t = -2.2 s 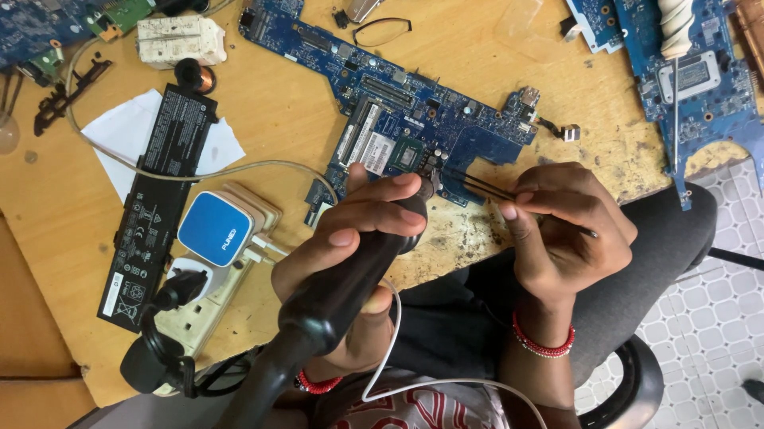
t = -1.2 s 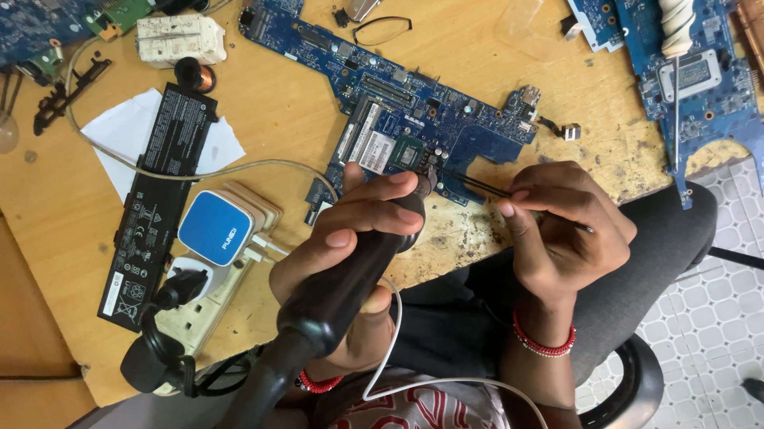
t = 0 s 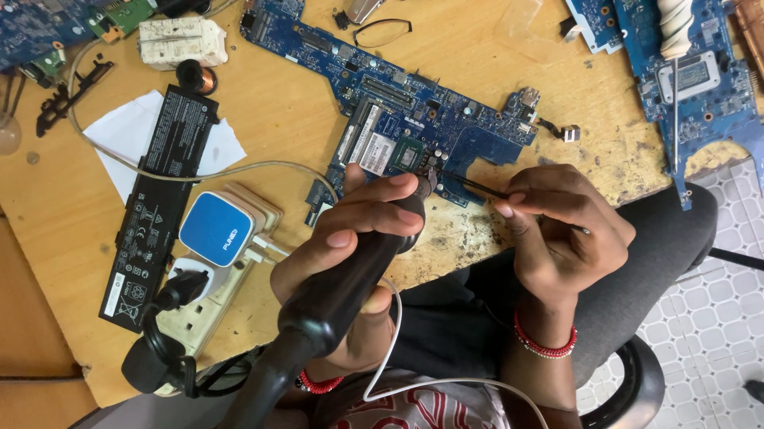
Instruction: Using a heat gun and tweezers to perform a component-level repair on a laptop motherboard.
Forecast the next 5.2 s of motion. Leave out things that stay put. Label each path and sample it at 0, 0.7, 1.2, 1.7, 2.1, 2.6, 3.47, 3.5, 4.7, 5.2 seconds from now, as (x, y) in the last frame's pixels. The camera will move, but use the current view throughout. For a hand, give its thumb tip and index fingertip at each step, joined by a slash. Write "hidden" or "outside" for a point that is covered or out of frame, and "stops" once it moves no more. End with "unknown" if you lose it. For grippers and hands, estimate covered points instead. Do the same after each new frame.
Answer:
right hand: (502, 197)/(515, 207) (500, 197)/(516, 209) (500, 198)/(515, 210) (502, 199)/(515, 209) (503, 200)/(520, 206) (509, 198)/(526, 205) (514, 199)/(533, 203) stops

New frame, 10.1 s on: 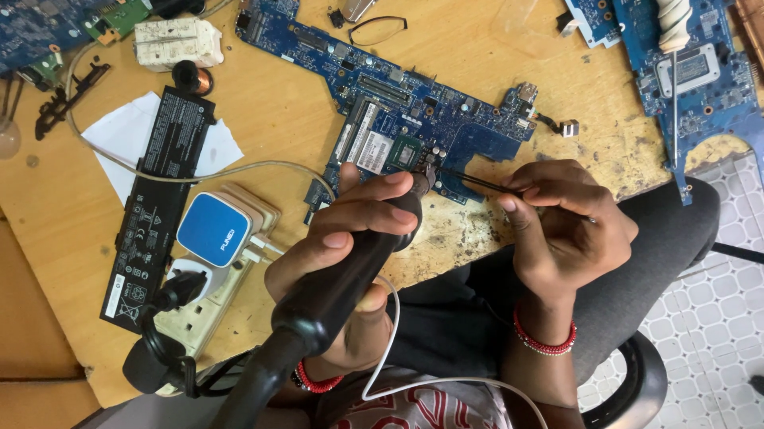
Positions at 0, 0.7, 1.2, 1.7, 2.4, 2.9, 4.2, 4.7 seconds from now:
black tweezers: (519, 195) (520, 198) (530, 198) (537, 188) (539, 188) (535, 189) stops
right hand: (506, 190)/(534, 199) (504, 193)/(533, 201) (514, 195)/(541, 202) (533, 192)/(553, 193) (529, 185)/(548, 188) stops

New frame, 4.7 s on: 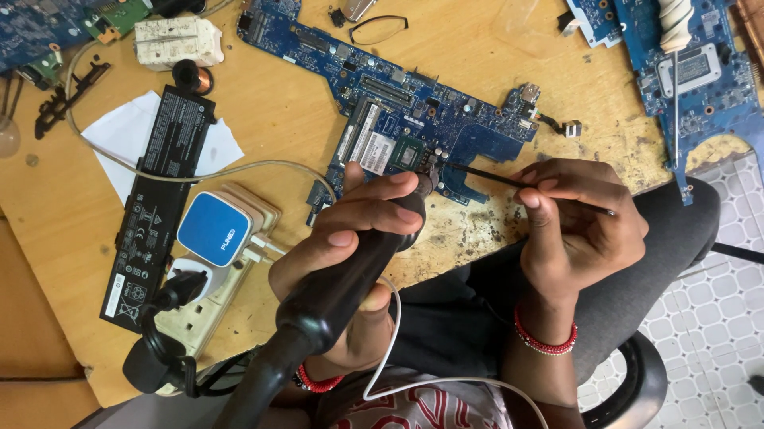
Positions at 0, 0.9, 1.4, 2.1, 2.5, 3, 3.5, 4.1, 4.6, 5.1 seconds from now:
black tweezers: (534, 189) (533, 190) (527, 191) (524, 192) stops
right hand: (531, 186)/(548, 190) (530, 187)/(548, 190) (524, 187)/(541, 194) (519, 187)/(537, 193) (517, 187)/(534, 194) (518, 189)/(537, 195) (516, 189)/(536, 194) (516, 189)/(535, 196) (516, 191)/(534, 198) (513, 193)/(530, 200)

